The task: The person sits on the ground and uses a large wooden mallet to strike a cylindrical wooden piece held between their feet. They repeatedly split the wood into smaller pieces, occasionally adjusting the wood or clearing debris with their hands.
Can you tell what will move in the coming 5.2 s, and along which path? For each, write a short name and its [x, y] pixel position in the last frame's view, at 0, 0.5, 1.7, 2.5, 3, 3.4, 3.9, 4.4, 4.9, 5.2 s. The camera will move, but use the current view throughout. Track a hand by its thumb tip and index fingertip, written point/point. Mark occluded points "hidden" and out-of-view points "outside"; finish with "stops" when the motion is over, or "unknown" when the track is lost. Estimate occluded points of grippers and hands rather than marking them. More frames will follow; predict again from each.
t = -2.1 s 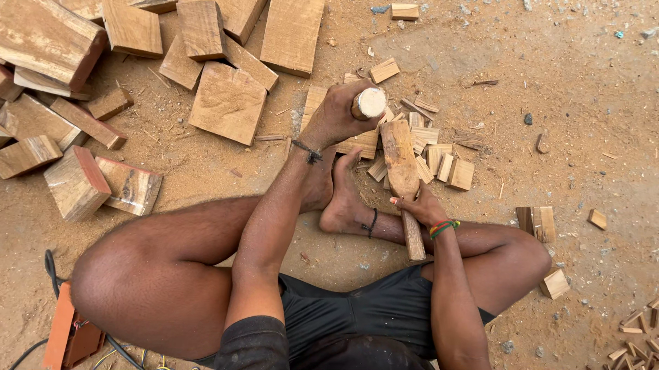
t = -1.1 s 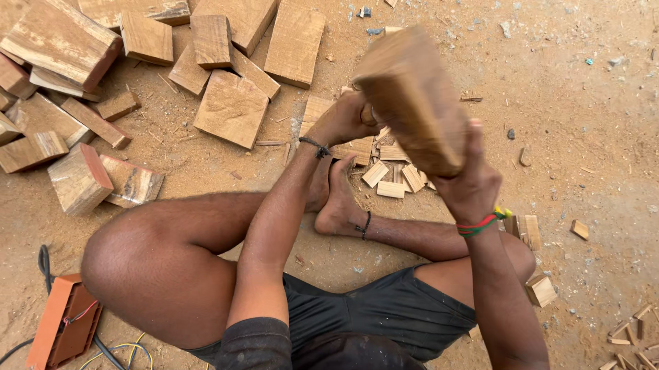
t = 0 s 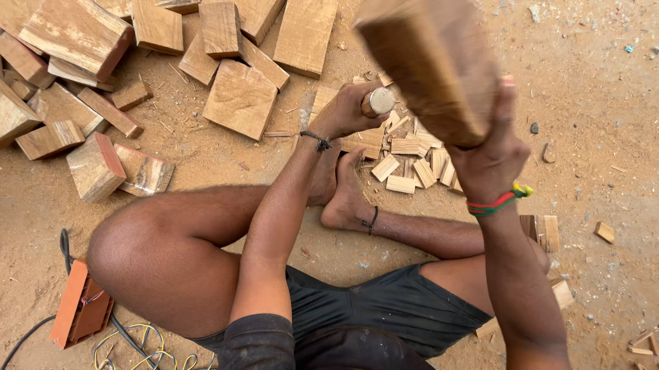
large wooden mallet: [435, 77] [462, 65] [384, 78] [366, 81] [361, 98] [418, 106] [424, 98] [410, 102] stops
wooden-handled chisel: [373, 105] [368, 110] [358, 111] hidden hidden [310, 89] [281, 57] [294, 57] [316, 67] [347, 87]
thin split wood sticks: hidden hidden hidden hidden hidden [356, 132] [356, 132] [368, 122] hidden hidden
left hand: [384, 121]/[380, 101] [380, 124]/[380, 102] [372, 126]/[370, 104] [371, 134]/[370, 115] [368, 136]/[365, 111] [321, 78]/[307, 69] [293, 43]/[278, 41] [313, 46]/[300, 43] [344, 60]/[329, 53] [378, 81]/[362, 69]
right hand: [444, 128]/[497, 87] [453, 124]/[523, 79] [420, 127]/[453, 76] [398, 125]/[435, 85] [399, 140]/[422, 94] [419, 150]/[452, 114] [389, 118]/[410, 95] [371, 122]/[370, 116] outside/[658, 284] [630, 332]/[615, 314]

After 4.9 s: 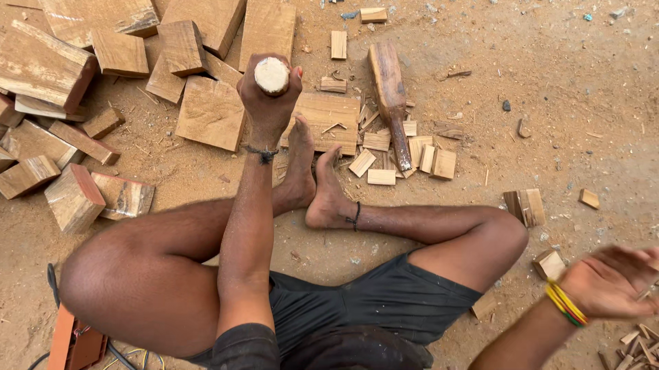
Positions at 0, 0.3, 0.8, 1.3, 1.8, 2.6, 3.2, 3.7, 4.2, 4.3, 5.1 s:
wooden-handled chisel: [272, 80] [304, 96] [349, 97] [285, 73] [277, 62] [300, 71] [308, 92] [312, 85] [326, 93] [341, 96] [374, 120]
small wood piece split into sticks: [381, 177] [381, 177] [381, 177] [381, 177] [365, 185] [328, 177] [347, 125] [327, 130] hidden hidden hidden
left hand: [300, 69]/[283, 64] [335, 86]/[316, 77] [382, 97]/[359, 74] [317, 64]/[292, 51] [303, 51]/[282, 42] [326, 60]/[307, 48] [331, 80]/[313, 73] [332, 77]/[315, 67] [349, 90]/[335, 73] [363, 97]/[352, 78] [383, 133]/[384, 108]
right hand: [656, 290]/[645, 253] [624, 304]/[607, 287] [604, 198]/[596, 193] [376, 186]/[374, 176] [372, 185]/[373, 180] [335, 172]/[333, 168] [346, 132]/[344, 124] [334, 136]/[325, 129] [371, 127]/[378, 114] [395, 126]/[405, 118] [378, 153]/[395, 152]

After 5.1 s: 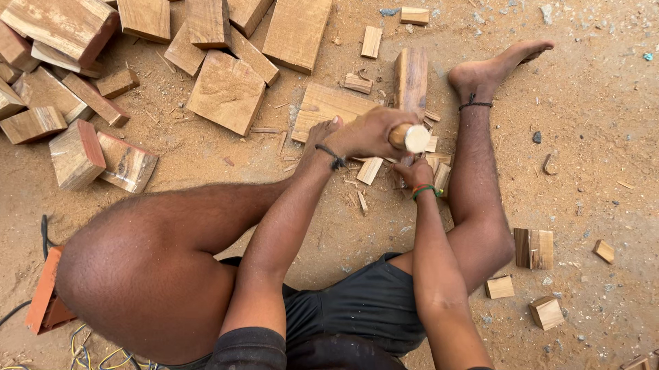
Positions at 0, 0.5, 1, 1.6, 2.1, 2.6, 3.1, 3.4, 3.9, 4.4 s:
large wooden mallet: [411, 98] [514, 101] [623, 173] [419, 124] [599, 135] [595, 127] [598, 147] [626, 174] [623, 131] [509, 94]
wooden-handled chisel: [402, 137] [392, 116] [392, 116] [393, 114] [394, 113] [412, 139] [392, 116] stops
left hand: [408, 153]/[415, 127] [407, 138]/[411, 105] [405, 137]/[406, 108] [393, 135]/[392, 121] [411, 131]/[407, 105] [418, 150]/[424, 128] [409, 131]/[407, 109] [409, 132]/[411, 109] [405, 134]/[406, 112] [405, 130]/[404, 109]
right hand: [395, 165]/[412, 166] [437, 201]/[446, 189] [489, 221]/[524, 209] [446, 201]/[480, 171] [487, 199]/[512, 198] [480, 195]/[514, 192] [473, 198]/[498, 200] [495, 196]/[519, 201] [495, 192]/[524, 195] [482, 185]/[529, 176]

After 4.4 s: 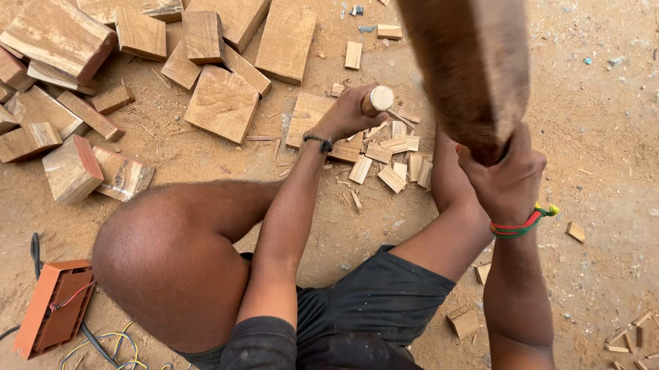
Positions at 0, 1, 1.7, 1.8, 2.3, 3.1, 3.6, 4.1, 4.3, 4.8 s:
large wooden mallet: [472, 72] [393, 122] [475, 118] [472, 117] [517, 101] [424, 87] [384, 115] [449, 97] [452, 98] [414, 96]
wooden-handled chisel: [372, 103] hidden [379, 104] [382, 104] [356, 85] [355, 104] [362, 106] stops
left hand: [386, 117]/[383, 99] [377, 127]/[374, 108] [398, 121]/[394, 96] [399, 123]/[395, 99] [376, 106]/[371, 85] [370, 118]/[366, 102] [366, 123]/[361, 112] [386, 123]/[384, 103] [385, 124]/[383, 103] [380, 122]/[376, 112]
right hand: [460, 144]/[498, 131] [425, 180]/[449, 155] [446, 186]/[463, 174] [446, 186]/[465, 174] [464, 171]/[492, 155] [428, 153]/[459, 140] [407, 179]/[431, 162] [437, 165]/[463, 146] [438, 164]/[466, 145] [428, 163]/[457, 150]

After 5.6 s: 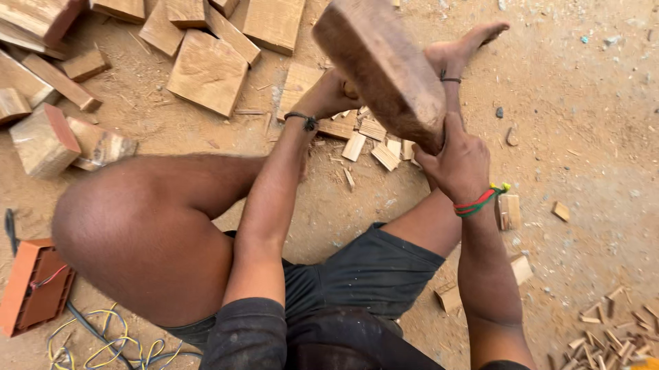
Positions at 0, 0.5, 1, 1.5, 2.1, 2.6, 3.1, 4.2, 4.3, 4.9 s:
large wooden mallet: [386, 74] [389, 70] [388, 71] [376, 70] [422, 112] [414, 101] [415, 109] stops
wooden-handled chisel: [351, 89] [356, 89] [353, 94] [350, 93] [347, 44] [417, 70] outside [228, 107] [230, 102] [223, 100]
small wood piece split into sticks: hidden hidden hidden hidden [350, 101] [350, 101] [350, 101] [350, 101] [343, 111] [345, 126]
left hand: [372, 108]/[370, 98] [372, 108]/[370, 89] [369, 108]/[367, 90] [364, 108]/[359, 90] [379, 41]/[365, 31] [432, 83]/[436, 56] [278, 42]/[277, 8] [255, 134]/[266, 113] [256, 132]/[262, 113] [258, 130]/[257, 110]
right hand: [416, 150]/[447, 133] [412, 148]/[440, 126] [407, 144]/[434, 127] [404, 135]/[428, 117] [409, 146]/[425, 144] [412, 141]/[426, 134] [370, 122]/[374, 109] [353, 80]/[349, 51] [349, 103]/[336, 81] [342, 124]/[350, 111]

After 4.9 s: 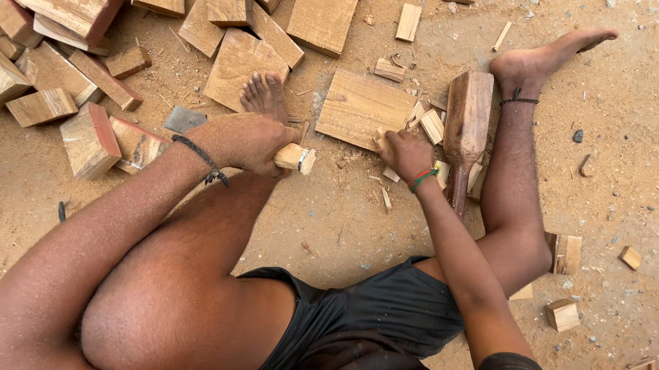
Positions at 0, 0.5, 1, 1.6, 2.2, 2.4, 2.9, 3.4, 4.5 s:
wooden-handled chisel: [252, 144] [253, 131] [278, 130] [325, 122] [363, 143] [374, 151] [325, 152] [333, 158] [289, 98]
small wood piece split into sticks: [383, 140] [400, 147] [560, 287] [487, 320] hidden hidden hidden hidden hidden
small rectangular wood block: hidden hidden [412, 160] [412, 160] [412, 160] [412, 160] [402, 151] [406, 138] [395, 150]
left hand: [286, 177]/[287, 152] [282, 165]/[292, 139] [295, 166]/[299, 131] [338, 160]/[349, 109] [369, 181]/[387, 135] [379, 186]/[395, 146] [340, 182]/[347, 151] [348, 189]/[362, 150] [312, 134]/[313, 99]
right hand: [379, 149]/[390, 136] [392, 157]/[398, 146] [551, 288]/[561, 278] [486, 330]/[505, 326] unknown

